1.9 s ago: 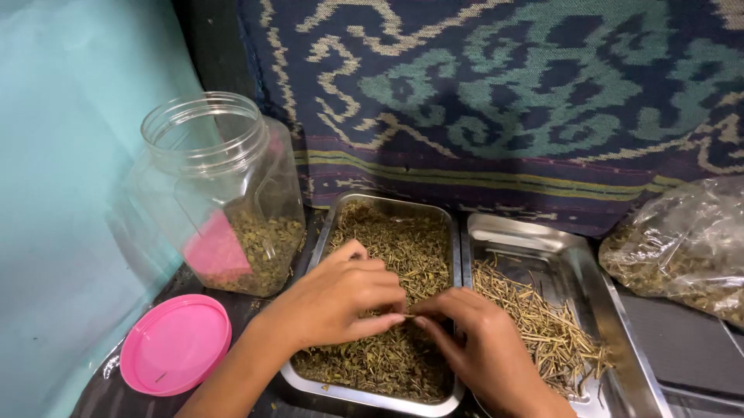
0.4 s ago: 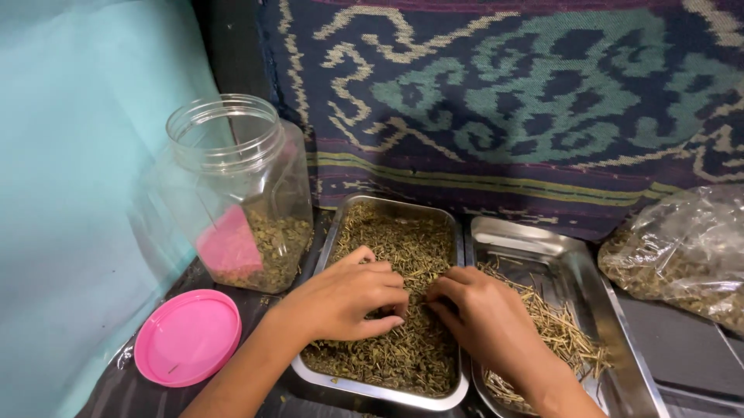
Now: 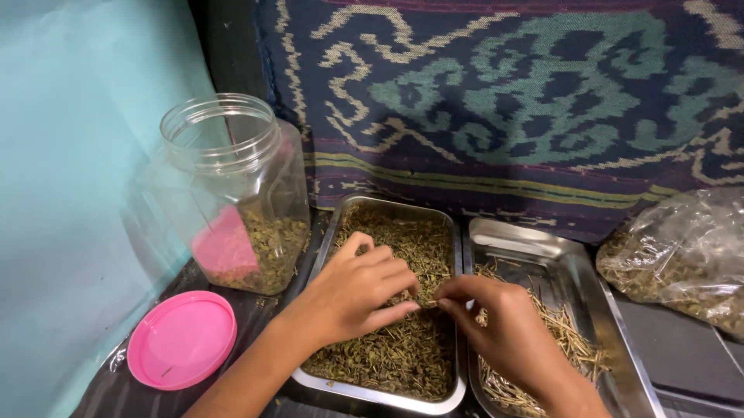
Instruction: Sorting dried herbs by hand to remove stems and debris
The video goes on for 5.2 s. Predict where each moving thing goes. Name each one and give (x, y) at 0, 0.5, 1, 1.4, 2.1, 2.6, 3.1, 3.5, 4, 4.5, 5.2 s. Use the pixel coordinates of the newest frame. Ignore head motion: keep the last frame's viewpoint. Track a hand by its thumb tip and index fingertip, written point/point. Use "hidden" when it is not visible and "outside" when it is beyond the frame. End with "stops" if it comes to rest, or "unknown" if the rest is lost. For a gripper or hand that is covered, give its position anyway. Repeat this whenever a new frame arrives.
left hand: (418, 309)/(409, 290) (404, 287)/(401, 277) (406, 291)/(403, 279) (395, 283)/(397, 265) (394, 287)/(389, 282) (414, 300)/(410, 293) (422, 292)/(418, 294) (432, 302)/(428, 302) (436, 298)/(437, 296) (385, 248)/(392, 241) (370, 243)/(381, 235)
right hand: (441, 306)/(434, 301) (441, 312)/(434, 297) (438, 310)/(431, 301) (474, 309)/(461, 299) (458, 308)/(455, 309) (428, 311)/(427, 281) (491, 293)/(487, 268) (441, 311)/(438, 311) (442, 310)/(437, 291) (509, 319)/(499, 309) (405, 302)/(380, 271)

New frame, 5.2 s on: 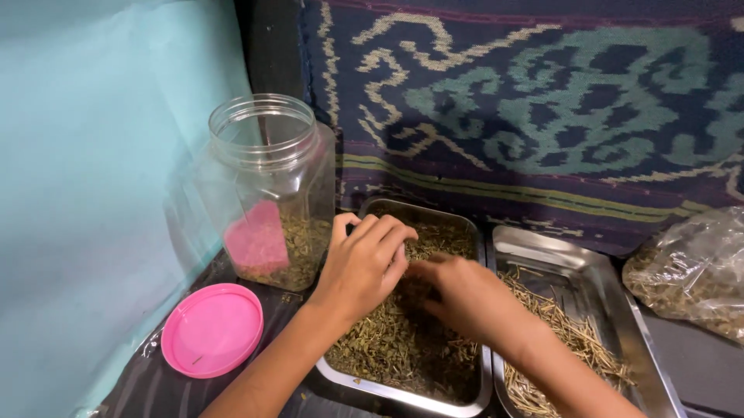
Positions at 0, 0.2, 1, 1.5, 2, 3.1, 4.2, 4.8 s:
left hand: (400, 245)/(412, 238) (399, 242)/(411, 233) (402, 244)/(417, 232) (388, 234)/(411, 224) (391, 235)/(409, 225) (450, 280)/(452, 251) (303, 121)/(305, 134) (366, 319)/(372, 309)
right hand: (430, 305)/(406, 273) (424, 296)/(415, 268) (413, 321)/(402, 291) (364, 367)/(351, 363) (395, 307)/(394, 295) (444, 270)/(439, 248) (446, 311)/(446, 301) (444, 311)/(446, 303)

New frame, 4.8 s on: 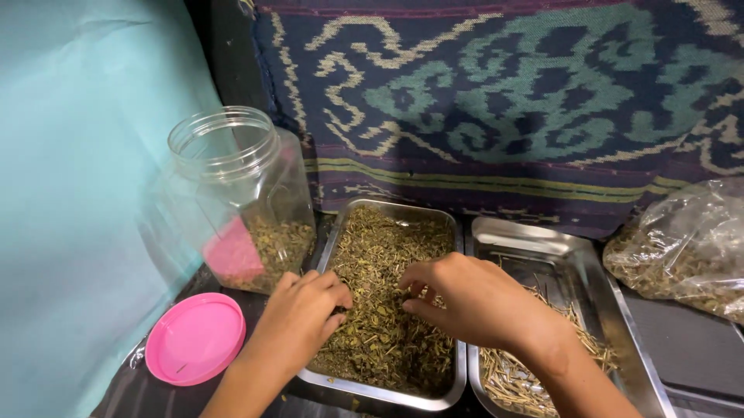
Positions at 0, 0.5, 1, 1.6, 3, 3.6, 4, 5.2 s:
small dried herb leaf: hidden (355, 313) (392, 291) (233, 117) hidden hidden hidden hidden
left hand: (341, 319)/(346, 309) (354, 319)/(350, 320) (387, 300)/(387, 293) (218, 121)/(232, 116) (397, 296)/(392, 278) (397, 290)/(391, 283) (400, 285)/(401, 276) (320, 189)/(338, 195)
right hand: (407, 307)/(411, 299) (404, 309)/(402, 300) (404, 298)/(401, 300) (410, 311)/(413, 312) (429, 287)/(427, 283) (413, 292)/(406, 283) (418, 288)/(418, 290) (421, 326)/(416, 311)

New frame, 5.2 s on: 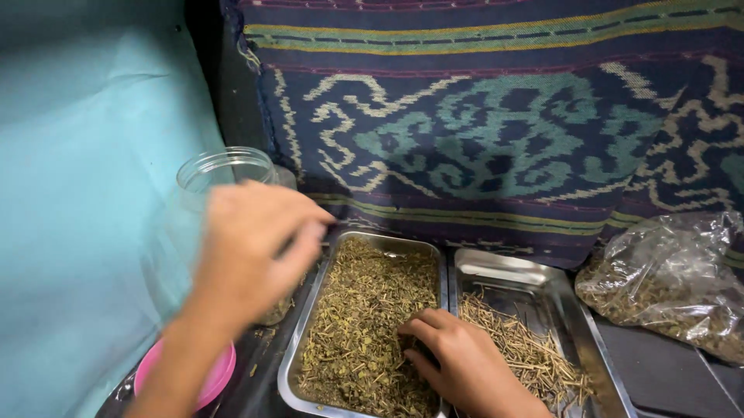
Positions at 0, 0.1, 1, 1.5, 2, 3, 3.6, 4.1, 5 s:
left hand: (316, 222)/(332, 228) (383, 280)/(391, 263) (372, 281)/(382, 270) (376, 281)/(384, 272) (378, 281)/(383, 273) (392, 292)/(388, 288) (399, 303)/(397, 289) (400, 297)/(394, 293) (375, 368)/(375, 368)
right hand: (407, 352)/(402, 337) (409, 353)/(402, 337) (400, 333)/(382, 307) (421, 328)/(415, 330) (388, 347)/(388, 347) (402, 300)/(399, 296) (403, 297)/(401, 290) (416, 301)/(416, 302) (436, 323)/(432, 317)

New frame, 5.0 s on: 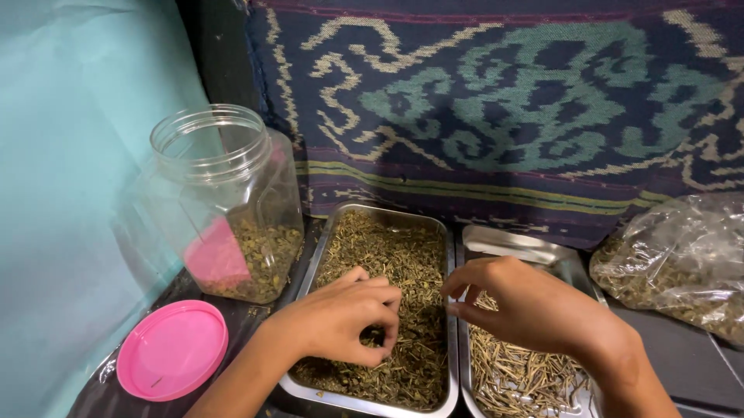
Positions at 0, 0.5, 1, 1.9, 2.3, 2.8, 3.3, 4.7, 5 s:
left hand: (380, 355)/(380, 355) (419, 305)/(419, 300) (378, 260)/(386, 257) (373, 258)/(382, 248) (377, 261)/(385, 251) (378, 262)/(385, 252) (411, 311)/(399, 291) (404, 304)/(410, 289) (405, 305)/(405, 290)
right hand: (449, 310)/(444, 302) (428, 311)/(438, 314) (458, 292)/(445, 278) (401, 306)/(384, 292) (416, 319)/(414, 315) (416, 323)/(409, 318) (423, 311)/(416, 304) (436, 299)/(438, 280) (457, 299)/(459, 306)

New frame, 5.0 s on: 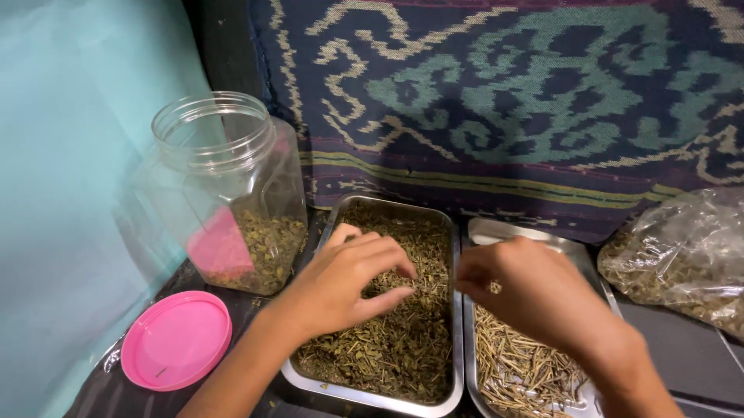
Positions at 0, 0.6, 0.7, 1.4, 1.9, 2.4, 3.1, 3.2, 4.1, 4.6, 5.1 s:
left hand: (411, 297)/(410, 282) (390, 308)/(384, 303) (397, 308)/(387, 303) (400, 293)/(386, 290) (369, 362)/(370, 349) (405, 338)/(399, 337) (431, 300)/(430, 294) (387, 250)/(389, 251) (353, 316)/(356, 301) (347, 310)/(349, 308) (342, 279)/(335, 284)
right hand: (463, 291)/(465, 299) (446, 301)/(440, 295) (425, 306)/(418, 296) (486, 312)/(477, 300) (483, 322)/(478, 305) (456, 336)/(451, 323) (451, 339)/(445, 324) (440, 346)/(436, 335) (435, 349)/(435, 343) stops

